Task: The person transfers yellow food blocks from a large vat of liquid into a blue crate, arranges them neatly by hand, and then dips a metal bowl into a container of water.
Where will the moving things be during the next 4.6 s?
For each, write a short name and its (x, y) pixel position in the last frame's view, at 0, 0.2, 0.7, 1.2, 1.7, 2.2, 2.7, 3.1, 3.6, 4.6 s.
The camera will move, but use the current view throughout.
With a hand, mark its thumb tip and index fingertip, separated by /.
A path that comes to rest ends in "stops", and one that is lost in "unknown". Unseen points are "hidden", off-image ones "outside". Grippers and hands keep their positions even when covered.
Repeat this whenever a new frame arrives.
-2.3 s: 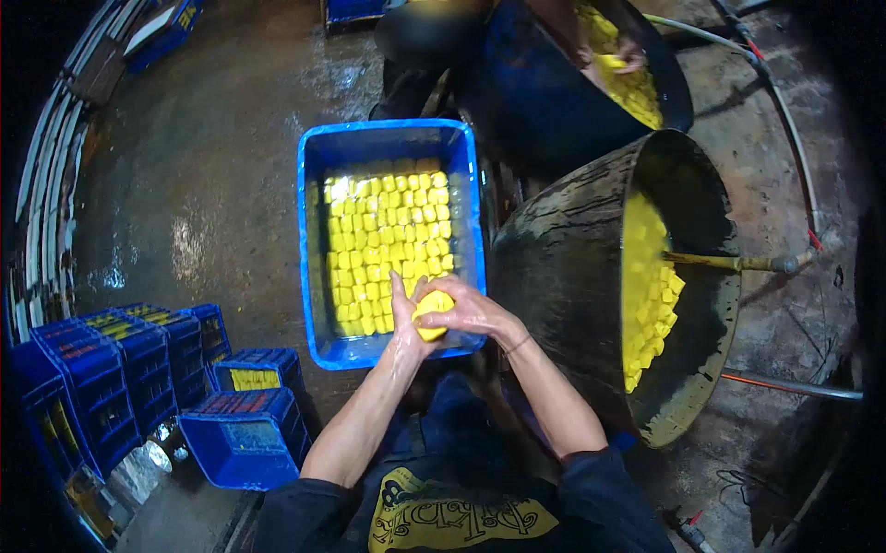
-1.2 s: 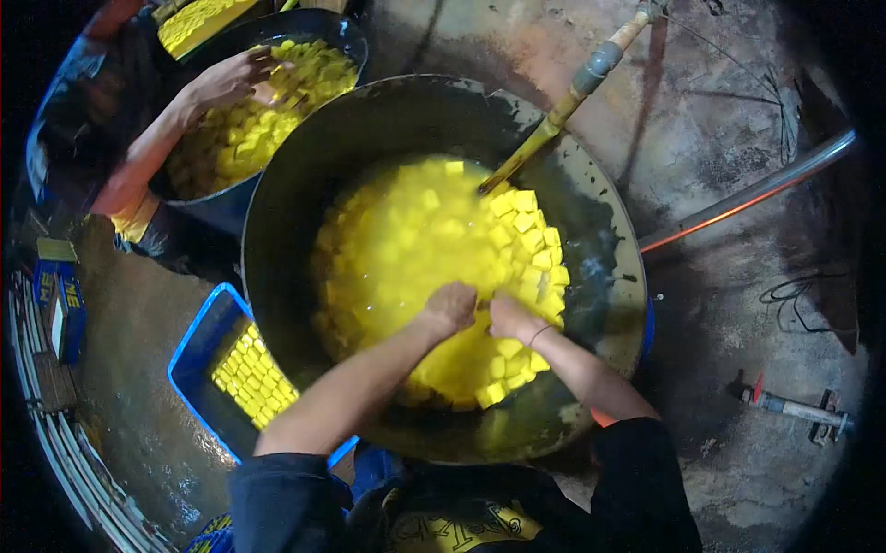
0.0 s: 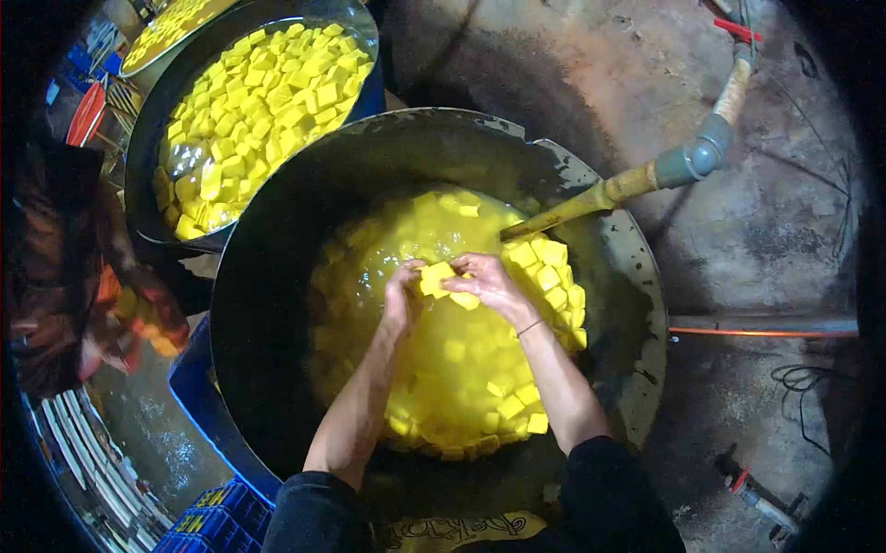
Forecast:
stack of yellow tofu blocks: (439, 281) (439, 290) (389, 270) (186, 426) (265, 480) (291, 462) hidden hidden hidden hidden
left hand: (413, 269)/(422, 264) (419, 274)/(433, 268) (356, 260)/(374, 243) (165, 424)/(164, 404) (246, 459)/(258, 441) (269, 454)/(284, 458) (204, 421)/(201, 408) (435, 380)/(428, 375) (419, 324)/(417, 316) (394, 268)/(406, 263)
right hand: (444, 286)/(444, 271) (441, 298)/(446, 281) (448, 330)/(459, 320) (324, 491)/(316, 457) (260, 505)/(246, 470) (287, 465)/(297, 453) (274, 543)/(265, 527) (481, 383)/(493, 382) (487, 325)/(487, 312) (437, 285)/(438, 269)

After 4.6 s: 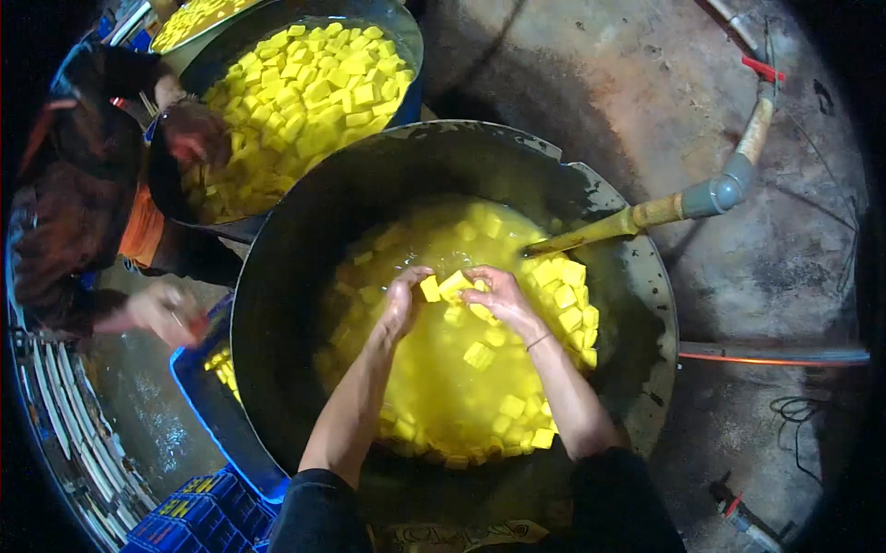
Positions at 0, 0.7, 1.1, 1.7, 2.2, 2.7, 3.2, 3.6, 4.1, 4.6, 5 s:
stack of yellow tofu blocks: (443, 288) (410, 281) (190, 376) (260, 477) (312, 432) hidden hidden hidden hidden hidden hidden
stack of yellow tofu blocks: hidden hidden hidden hidden hidden hidden hidden hidden (439, 287) (467, 305) (401, 254)
left hand: (419, 274)/(430, 270) (382, 266)/(397, 251) (161, 373)/(162, 342) (239, 450)/(255, 437) (293, 422)/(312, 428) (305, 429)/(300, 407) (456, 424)/(453, 419) (418, 338)/(427, 336) (446, 299)/(452, 285) (463, 292)/(476, 288) (365, 247)/(382, 226)
right hand: (462, 295)/(463, 279) (458, 349)/(468, 331) (371, 443)/(364, 423) (247, 494)/(242, 462) (300, 434)/(316, 416) (387, 498)/(383, 481) (497, 395)/(498, 385) (465, 292)/(472, 287) (479, 293)/(482, 284) (469, 295)/(481, 274) (470, 340)/(477, 322)

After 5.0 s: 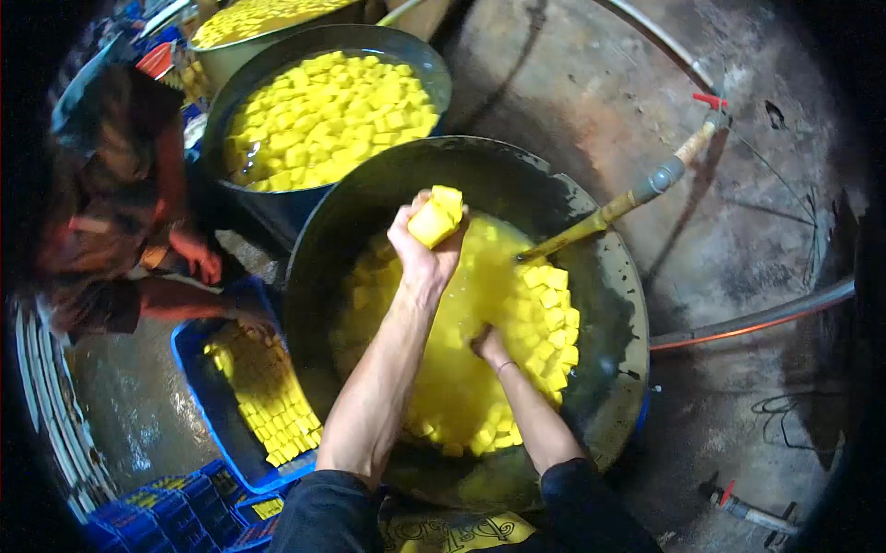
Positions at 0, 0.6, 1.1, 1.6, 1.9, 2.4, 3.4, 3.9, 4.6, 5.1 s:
stack of yellow tofu blocks: (436, 217) (252, 391) (242, 427) hidden hidden hidden hidden hidden hidden hidden
stack of yellow tofu blocks: hidden hidden hidden hidden hidden hidden (435, 314) (477, 297) (298, 229) (242, 402)
left hand: (411, 209)/(425, 196) (238, 390)/(248, 371) (214, 423)/(242, 416) (265, 416)/(269, 427) (282, 322)/(273, 301) (445, 361)/(443, 362) (431, 320)/(440, 308) (462, 282)/(472, 279) (268, 233)/(268, 189) (244, 387)/(250, 353)
right hand: (467, 333)/(473, 319) (232, 460)/(232, 435) (233, 430)/(242, 426) (261, 437)/(263, 422) (346, 434)/(349, 406) (470, 384)/(472, 380) (470, 268)/(470, 264) (475, 293)/(482, 280) (454, 351)/(449, 343) (236, 451)/(230, 419)

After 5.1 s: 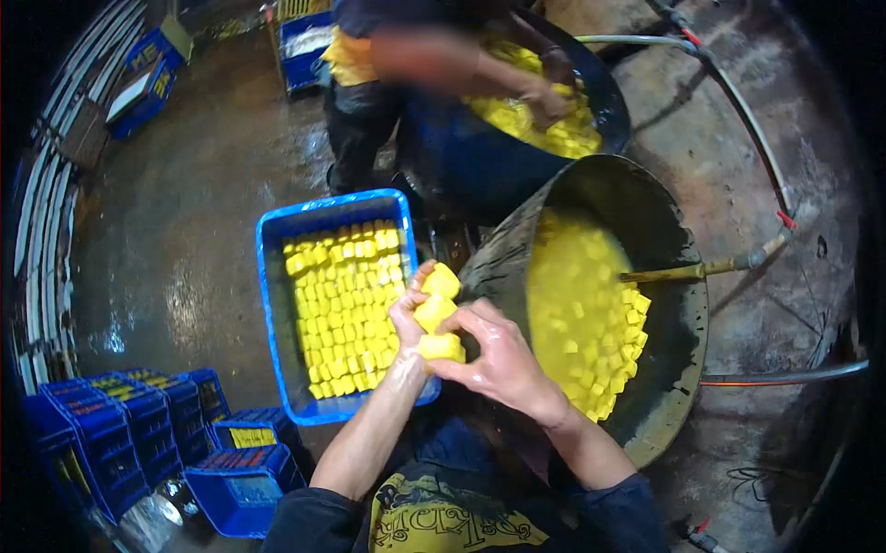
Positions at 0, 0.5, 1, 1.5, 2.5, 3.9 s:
stack of yellow tofu blocks: (438, 312) (365, 316) hidden hidden hidden hidden
stack of yellow tofu blocks: hidden hidden hidden hidden (572, 268) (537, 205)
left hand: (420, 298)/(435, 265) (331, 300)/(358, 305) (376, 308)/(370, 318) (590, 330)/(591, 323) (570, 274)/(567, 260) (519, 186)/(532, 159)
right hand: (440, 366)/(449, 326) (356, 315)/(373, 307) (395, 333)/(400, 314) (587, 355)/(589, 347) (586, 264)/(589, 262) (598, 328)/(580, 313)

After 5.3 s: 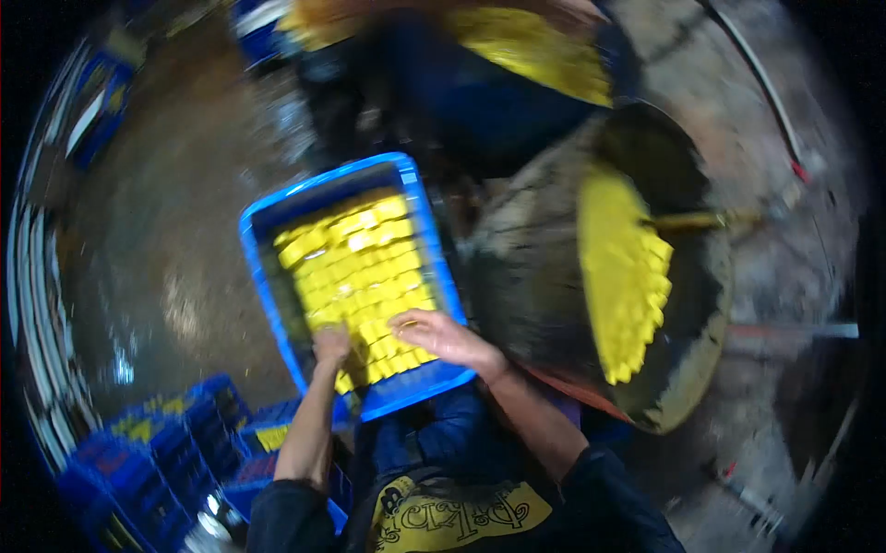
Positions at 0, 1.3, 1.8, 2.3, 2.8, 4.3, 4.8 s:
stack of yellow tofu blocks: hidden hidden (626, 239) (646, 230) (677, 153) hidden hidden
left hand: (347, 331)/(335, 327) (577, 276)/(570, 272) (622, 223)/(623, 224) (641, 215)/(648, 210) (670, 124)/(683, 111) (425, 244)/(410, 239) (594, 334)/(600, 331)
right hand: (400, 339)/(392, 328) (608, 247)/(610, 243) (631, 247)/(630, 239) (659, 246)/(654, 238) (640, 297)/(630, 283) (534, 318)/(527, 278) (627, 319)/(625, 305)

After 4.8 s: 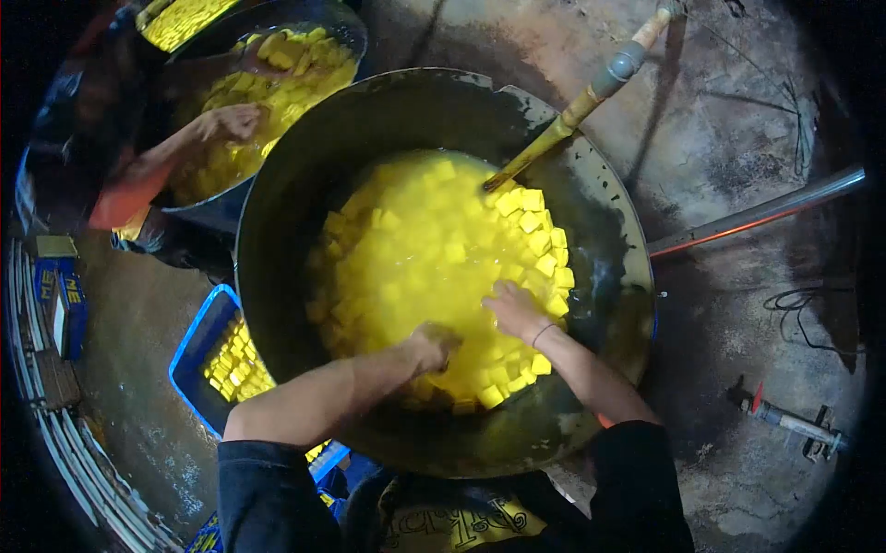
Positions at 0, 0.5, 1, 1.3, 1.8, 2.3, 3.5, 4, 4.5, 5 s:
stack of yellow tofu blocks: hidden hidden (454, 258) (442, 217) (448, 218) (263, 167) (248, 413) hidden hidden hidden
left hand: (445, 359)/(455, 351) (443, 294)/(444, 289) (444, 275)/(456, 243) (424, 212)/(433, 209) (432, 217)/(447, 212) (231, 163)/(238, 144) (289, 441)/(275, 429) (285, 431)/(272, 423) (369, 303)/(368, 279) (398, 359)/(397, 354)
right hand: (500, 313)/(491, 300) (483, 230)/(487, 227) (430, 193)/(438, 184) (466, 213)/(465, 202) (438, 218)/(450, 198) (384, 223)/(385, 220) (239, 425)/(253, 402) (242, 422)/(247, 403) (449, 329)/(447, 309) (474, 335)/(476, 328)

